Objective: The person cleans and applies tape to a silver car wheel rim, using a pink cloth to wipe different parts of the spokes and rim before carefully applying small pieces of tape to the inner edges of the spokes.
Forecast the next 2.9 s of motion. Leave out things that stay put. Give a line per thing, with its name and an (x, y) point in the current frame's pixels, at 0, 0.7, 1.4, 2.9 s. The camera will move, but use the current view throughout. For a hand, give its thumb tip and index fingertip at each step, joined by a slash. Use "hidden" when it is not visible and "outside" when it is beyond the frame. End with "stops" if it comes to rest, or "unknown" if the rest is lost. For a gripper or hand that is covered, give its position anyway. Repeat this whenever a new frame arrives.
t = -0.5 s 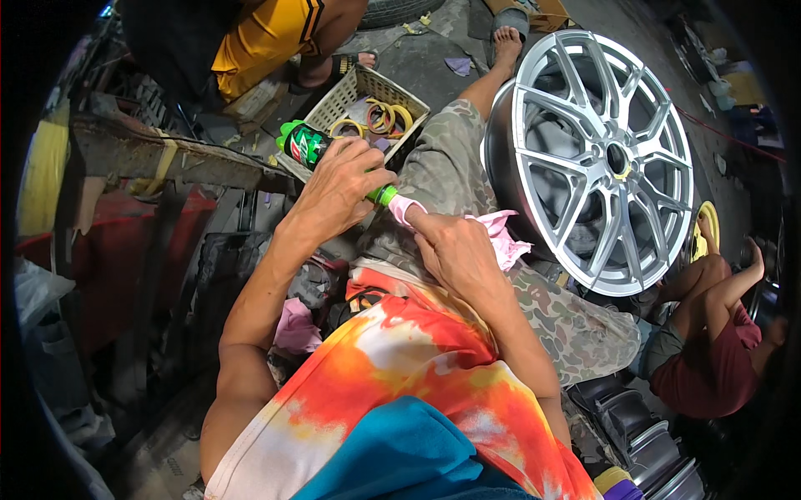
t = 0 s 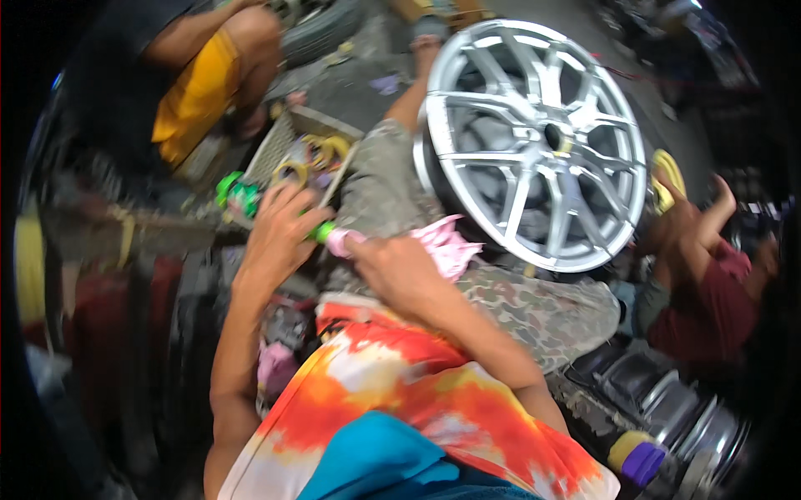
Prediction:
green plastic soda bottle: (267, 207) (283, 235) (271, 221) (265, 223)
left hand: (309, 235)/(327, 209) (316, 252)/(319, 227) (295, 244)/(316, 221) (294, 249)/(311, 223)
right hand: (361, 259)/(357, 246) (338, 262)/(338, 247) stops

